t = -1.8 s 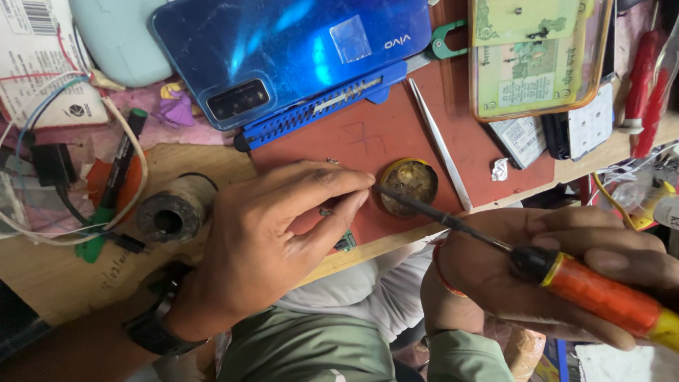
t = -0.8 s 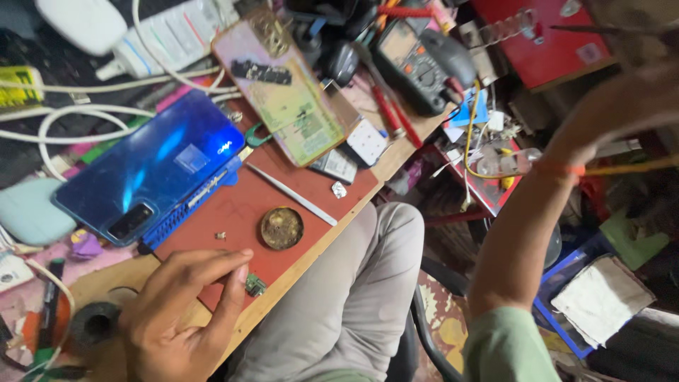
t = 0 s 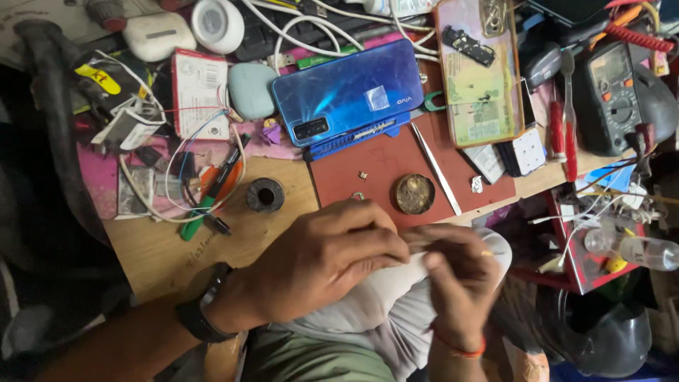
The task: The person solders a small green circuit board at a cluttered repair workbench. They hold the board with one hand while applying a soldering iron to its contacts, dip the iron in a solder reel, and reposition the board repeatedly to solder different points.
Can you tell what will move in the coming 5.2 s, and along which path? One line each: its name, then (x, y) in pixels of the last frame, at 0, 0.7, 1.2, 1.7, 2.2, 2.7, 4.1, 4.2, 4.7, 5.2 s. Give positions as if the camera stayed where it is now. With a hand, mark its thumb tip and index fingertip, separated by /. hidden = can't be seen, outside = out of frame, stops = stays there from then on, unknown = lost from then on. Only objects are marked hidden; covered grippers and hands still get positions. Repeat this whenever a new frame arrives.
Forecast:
left hand: (395, 260)/(402, 245) (363, 231)/(391, 208) (365, 235)/(370, 219) (389, 237)/(391, 220) (390, 242)/(393, 223) (392, 245)/(395, 227) (396, 247)/(401, 230) (396, 247)/(401, 230) (392, 243)/(397, 226) (387, 242)/(395, 225)
right hand: (436, 247)/(437, 228) (452, 231)/(458, 221) (465, 252)/(472, 251) (415, 241)/(468, 206) (406, 242)/(462, 187) (410, 241)/(463, 188) (414, 243)/(465, 191) (413, 243)/(465, 192) (407, 239)/(464, 198) (403, 239)/(462, 201)

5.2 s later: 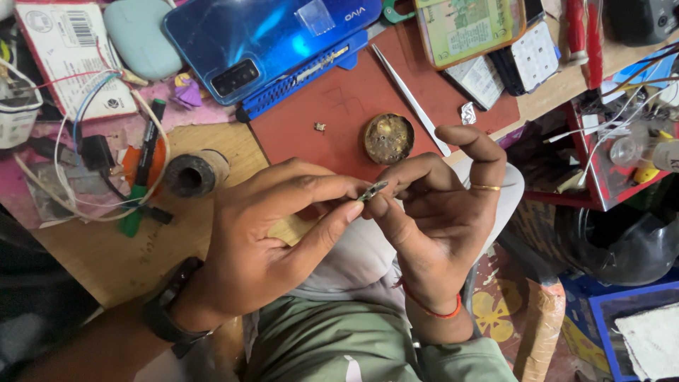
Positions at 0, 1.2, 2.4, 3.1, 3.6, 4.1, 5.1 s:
small green circuit board: (371, 192) (363, 201) (373, 193) (384, 194) (390, 188) (385, 192) (346, 187)
left hand: (352, 206)/(358, 184) (357, 218)/(361, 194) (361, 208)/(365, 185) (366, 221)/(371, 178) (367, 220)/(375, 200) (360, 224)/(380, 205) (323, 227)/(326, 200)
right hand: (375, 198)/(445, 140) (389, 199)/(431, 179) (397, 197)/(423, 181) (416, 195)/(430, 173) (415, 197)/(421, 171) (411, 200)/(416, 175) (372, 201)/(381, 170)

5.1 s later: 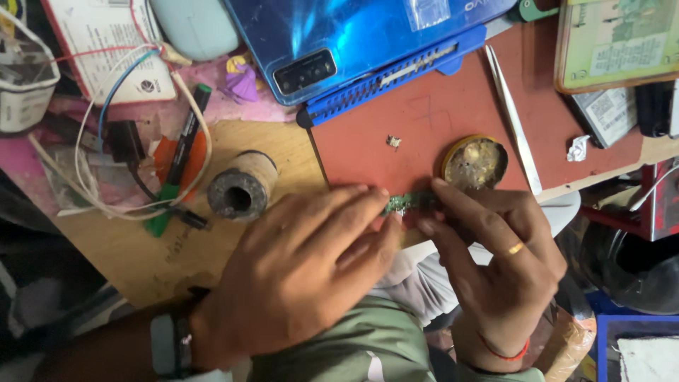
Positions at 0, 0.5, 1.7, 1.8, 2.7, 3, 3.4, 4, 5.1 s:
left hand: (374, 249)/(383, 220) (370, 261)/(382, 217) (366, 265)/(377, 215) (368, 264)/(375, 219) (370, 262)/(375, 225) (371, 263)/(376, 225) (373, 262)/(374, 222) (372, 241)/(378, 216) (369, 236)/(389, 204)
right hand: (428, 219)/(450, 189) (494, 243)/(507, 244) (444, 251)/(465, 248) (452, 246)/(475, 242) (455, 241)/(476, 234) (453, 238)/(473, 233) (455, 239)/(475, 234) (466, 232)/(490, 226) unknown

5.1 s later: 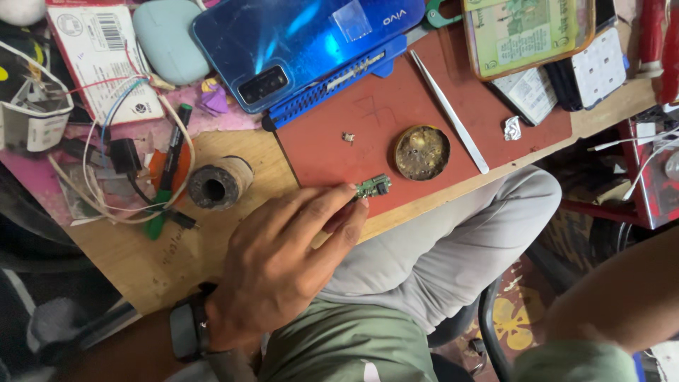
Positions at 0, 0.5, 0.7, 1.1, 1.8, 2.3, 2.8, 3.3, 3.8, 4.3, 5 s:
soldering iron with orange and yellow handle: hidden hidden hidden (636, 236) (611, 177) (612, 177) (628, 191) (562, 254) (547, 246) (558, 269) (601, 282)
left hand: (343, 233)/(357, 202) (343, 240)/(353, 202) (343, 241)/(353, 202) (344, 239)/(354, 203) (344, 243)/(351, 209) (345, 244)/(352, 210) (345, 247)/(353, 210) (349, 251)/(354, 216) (349, 247)/(354, 211) (352, 248)/(346, 225) (350, 256)/(346, 230)

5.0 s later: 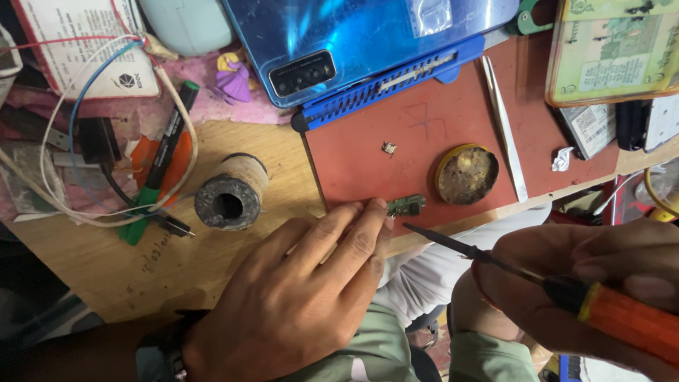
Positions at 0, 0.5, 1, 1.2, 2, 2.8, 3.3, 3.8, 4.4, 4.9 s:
soldering iron with orange and yellow handle: (573, 296) (565, 288) (563, 287) (562, 287) (567, 294) (571, 301) (606, 293) (624, 322) (637, 267) (668, 259)
round yellow flux tin: (466, 174) (466, 174) (466, 174) (466, 174) (466, 174) (466, 174) (466, 174) (466, 174) (457, 181) (480, 162)
left hand: (365, 275)/(362, 245) (366, 278)/(368, 237) (365, 275)/(374, 227) (366, 276)/(375, 226) (366, 276)/(373, 230) (370, 275)/(374, 232) (368, 272)/(380, 225) (368, 265)/(382, 225) (378, 242)/(398, 211) (386, 235)/(424, 191)
right hand: (602, 290)/(600, 304) (613, 229)/(604, 221) (626, 280)/(600, 272) (613, 271)/(609, 268) (638, 290)/(633, 311) (619, 277)/(644, 317) (662, 303)/(674, 331) outside outside outside

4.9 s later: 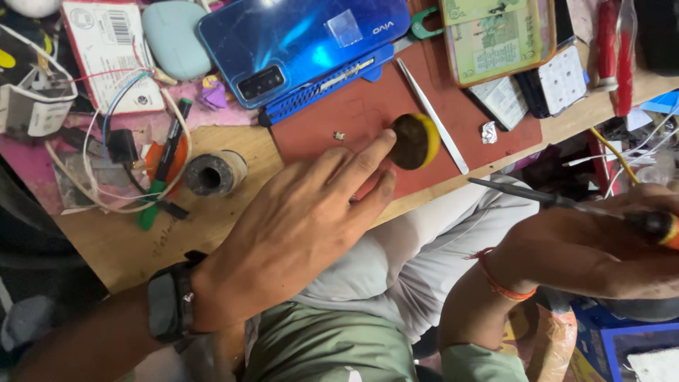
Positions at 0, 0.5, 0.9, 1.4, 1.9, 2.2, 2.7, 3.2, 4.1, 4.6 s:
soldering iron with orange and yellow handle: (621, 219) (617, 191) (510, 209) (460, 207) (450, 210) (452, 211) (452, 212) (459, 212) (576, 219) (540, 207)
small green circuit board: hidden (347, 193) (347, 193) (347, 193) (347, 193) (347, 193) (347, 193) (347, 193) (355, 189) (360, 187)
left hand: (350, 213)/(376, 171) (303, 206)/(322, 148) (232, 208)/(224, 147) (209, 200)/(220, 161) (209, 193)/(220, 159) (210, 192)/(218, 158) (214, 188)/(221, 157) (207, 194)/(218, 161) (331, 212)/(343, 190) (331, 220)/(339, 195)
right hand: outside/(670, 226) (655, 233)/(662, 217) (524, 227)/(564, 214) (468, 218)/(511, 206) (459, 219)/(506, 204) (466, 219)/(511, 203) (466, 222)/(511, 203) (473, 218)/(529, 210) (612, 238)/(644, 229) (582, 198)/(662, 209)

